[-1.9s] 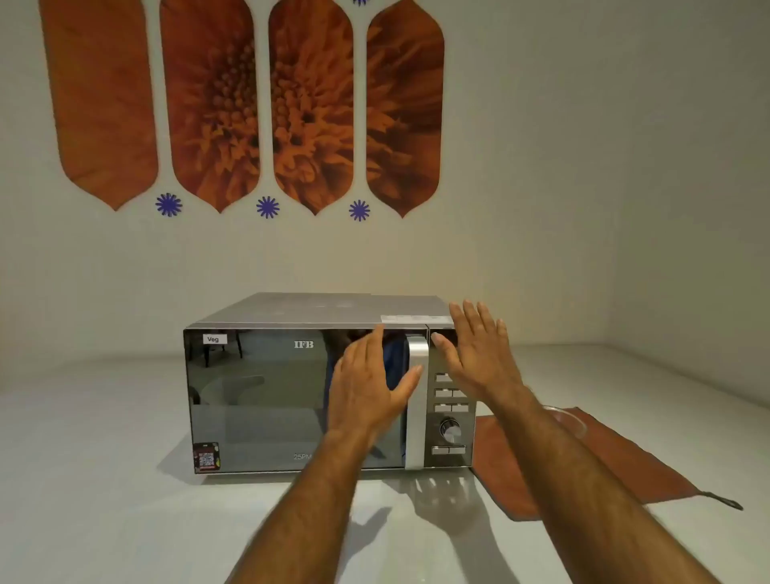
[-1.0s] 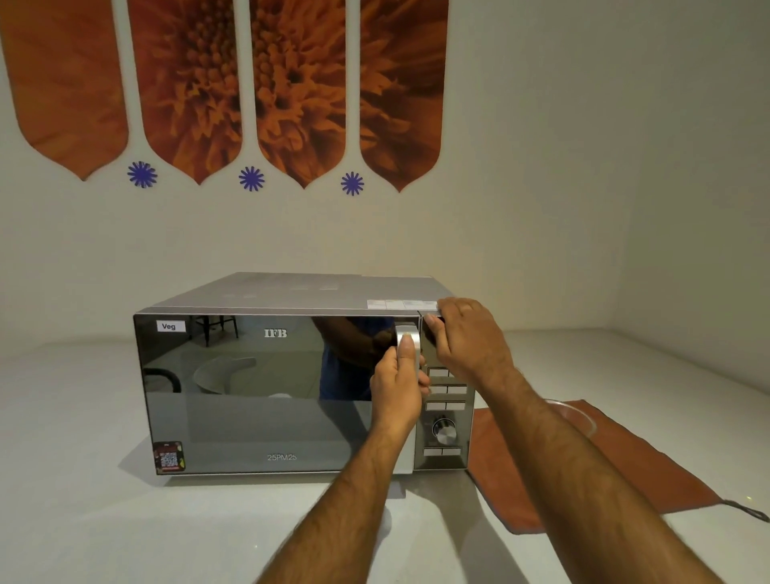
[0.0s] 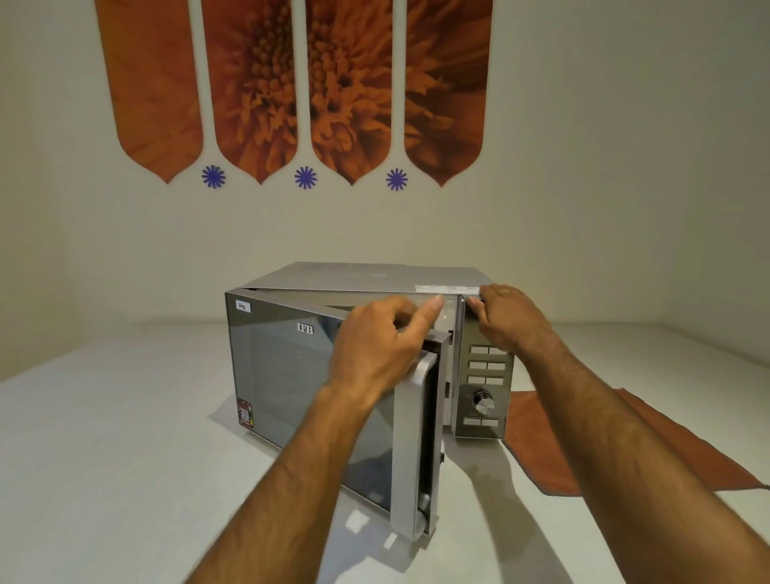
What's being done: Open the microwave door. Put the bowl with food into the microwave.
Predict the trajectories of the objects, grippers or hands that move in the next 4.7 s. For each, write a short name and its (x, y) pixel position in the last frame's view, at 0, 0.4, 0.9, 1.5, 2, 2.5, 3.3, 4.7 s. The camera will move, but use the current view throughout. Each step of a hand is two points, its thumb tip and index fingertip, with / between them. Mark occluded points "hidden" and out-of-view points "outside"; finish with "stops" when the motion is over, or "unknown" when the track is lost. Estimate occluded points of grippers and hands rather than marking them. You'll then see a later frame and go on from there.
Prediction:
microwave door: (322, 403) (284, 452) (183, 458) (144, 456) (163, 419) stops
glass bowl with yellow food: (591, 401) (591, 401) (591, 401) (591, 401) (591, 401) (591, 401) (598, 406) (526, 451)
left hand: (438, 293)/(425, 319) (414, 335)/(348, 347) (257, 416)/(179, 381) (197, 401)/(143, 346) (287, 385)/(260, 312) (506, 417)/(472, 359) (575, 369)/(562, 381) (485, 402)/(497, 411)
right hand: (471, 298)/(483, 301) (471, 300)/(482, 301) (472, 297)/(483, 299) (471, 298)/(482, 299) (500, 299)/(515, 287) (600, 362)/(616, 358) (646, 387)/(627, 393) (575, 421)/(563, 424)

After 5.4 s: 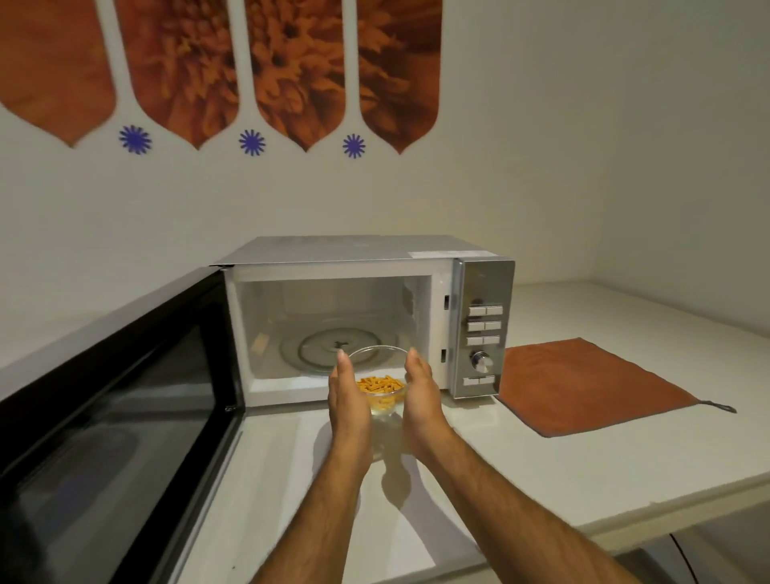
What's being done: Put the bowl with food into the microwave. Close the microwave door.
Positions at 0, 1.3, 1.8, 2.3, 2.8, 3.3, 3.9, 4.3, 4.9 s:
microwave door: (126, 427) (126, 427) (126, 427) (126, 427) (126, 427) (126, 427) (174, 460) (264, 431) (321, 379)
glass bowl with yellow food: (380, 380) (341, 332) (341, 332) (341, 332) (341, 332) (341, 332) (341, 332) hidden hidden
left hand: (341, 352)/(349, 359) (312, 307)/(312, 316) (309, 287)/(302, 306) (322, 317)/(312, 325) (307, 342)/(294, 339) outside/(94, 123) outside/(102, 341) (156, 279)/(226, 325) (371, 274)/(352, 309)
right hand: (409, 354)/(406, 354) (360, 297)/(348, 311) (374, 299)/(371, 315) (383, 322)/(379, 326) (375, 340)/(369, 334) (129, 422)/(136, 345) outside (277, 380)/(218, 372) (434, 284)/(428, 313)

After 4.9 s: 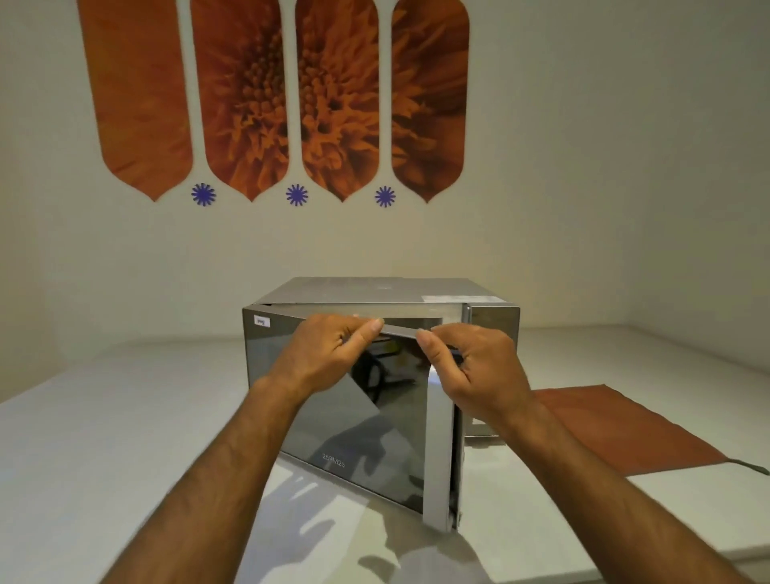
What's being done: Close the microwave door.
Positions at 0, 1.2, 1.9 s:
microwave door: (343, 409) (352, 380) (352, 380)
left hand: (378, 318)/(365, 346) (405, 319)/(400, 303) (412, 321)/(399, 301)
right hand: (426, 330)/(427, 353) (420, 341)/(449, 299) (420, 350)/(449, 297)

